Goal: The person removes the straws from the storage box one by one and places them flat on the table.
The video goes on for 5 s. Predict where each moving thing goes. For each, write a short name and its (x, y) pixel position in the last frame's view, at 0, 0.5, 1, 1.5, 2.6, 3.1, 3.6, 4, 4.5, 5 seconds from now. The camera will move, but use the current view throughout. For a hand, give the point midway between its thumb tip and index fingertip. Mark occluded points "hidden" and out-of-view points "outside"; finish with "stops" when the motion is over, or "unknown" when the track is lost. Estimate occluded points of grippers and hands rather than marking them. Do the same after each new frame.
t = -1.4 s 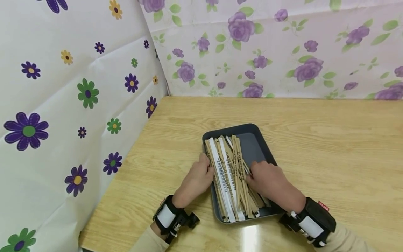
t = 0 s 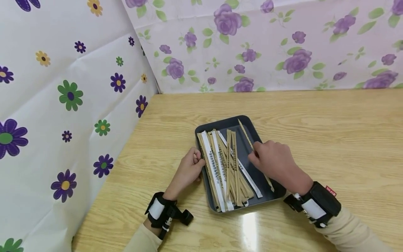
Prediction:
brown paper-wrapped straw: (256, 155) (280, 153) (313, 156) (333, 155) (345, 161) stops
brown paper-wrapped straw: (236, 166) (236, 166) (236, 166) (236, 166) (236, 166) (236, 166) (236, 166) (240, 165) (253, 158) (269, 157)
right hand: (254, 155) (278, 151) (309, 155) (329, 156) (333, 157) (256, 168) (234, 179) (242, 177) (253, 170) (270, 167)

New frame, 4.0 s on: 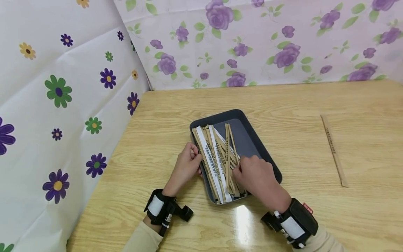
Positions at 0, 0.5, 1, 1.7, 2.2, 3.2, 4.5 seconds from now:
brown paper-wrapped straw: (237, 158) (249, 151) (265, 149) (307, 143) (327, 144) (334, 148) (333, 148)
left hand: (197, 154) (197, 154) (197, 154) (195, 155) (198, 153) (198, 148) (206, 150)
right hand: (239, 169) (250, 162) (265, 159) (304, 154) (322, 154) (331, 158) (325, 150)

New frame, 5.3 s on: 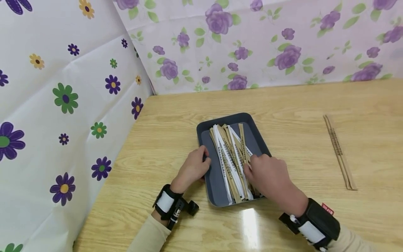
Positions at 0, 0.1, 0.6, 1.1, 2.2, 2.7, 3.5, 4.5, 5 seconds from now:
brown paper-wrapped straw: (245, 157) (245, 158) (245, 158) (246, 152) (292, 146) (303, 143) (314, 146) (328, 150) (327, 149)
right hand: (248, 168) (246, 170) (246, 173) (252, 168) (292, 160) (302, 159) (312, 161) (326, 168) (322, 165)

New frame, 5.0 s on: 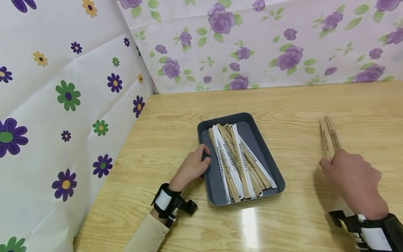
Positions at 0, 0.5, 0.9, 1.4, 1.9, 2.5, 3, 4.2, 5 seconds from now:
white paper-wrapped straw: (244, 161) (244, 161) (244, 161) (244, 161) (244, 161) (246, 160) (247, 155) (266, 146) (289, 144)
right hand: (322, 166) (321, 166) (331, 168) (301, 159) (254, 176) (251, 180) (253, 175) (271, 167) (289, 160)

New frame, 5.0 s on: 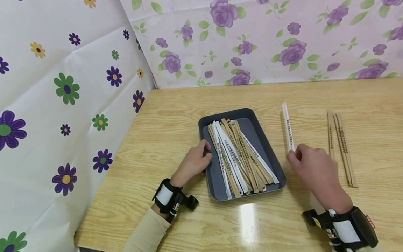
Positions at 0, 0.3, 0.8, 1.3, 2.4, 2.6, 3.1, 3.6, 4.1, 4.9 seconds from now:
white paper-wrapped straw: (291, 140) (297, 141) (309, 143) (319, 144) (332, 145) stops
right hand: (290, 157) (295, 156) (304, 155) (314, 159) (332, 162) (326, 158) (304, 150) (273, 156) (253, 170) (252, 178)

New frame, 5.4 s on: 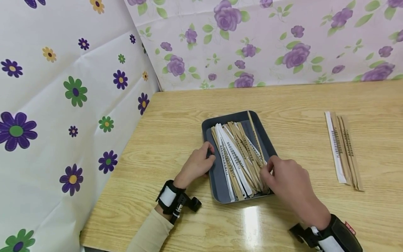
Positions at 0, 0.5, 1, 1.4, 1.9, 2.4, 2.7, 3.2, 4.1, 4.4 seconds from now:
brown paper-wrapped straw: (260, 148) (278, 144) (287, 143) (293, 145) (300, 146) (307, 147) (313, 147) (320, 147) (329, 145) (329, 145)
right hand: (263, 170) (280, 162) (288, 161) (292, 162) (298, 162) (304, 162) (308, 164) (318, 167) (309, 156) (284, 156)

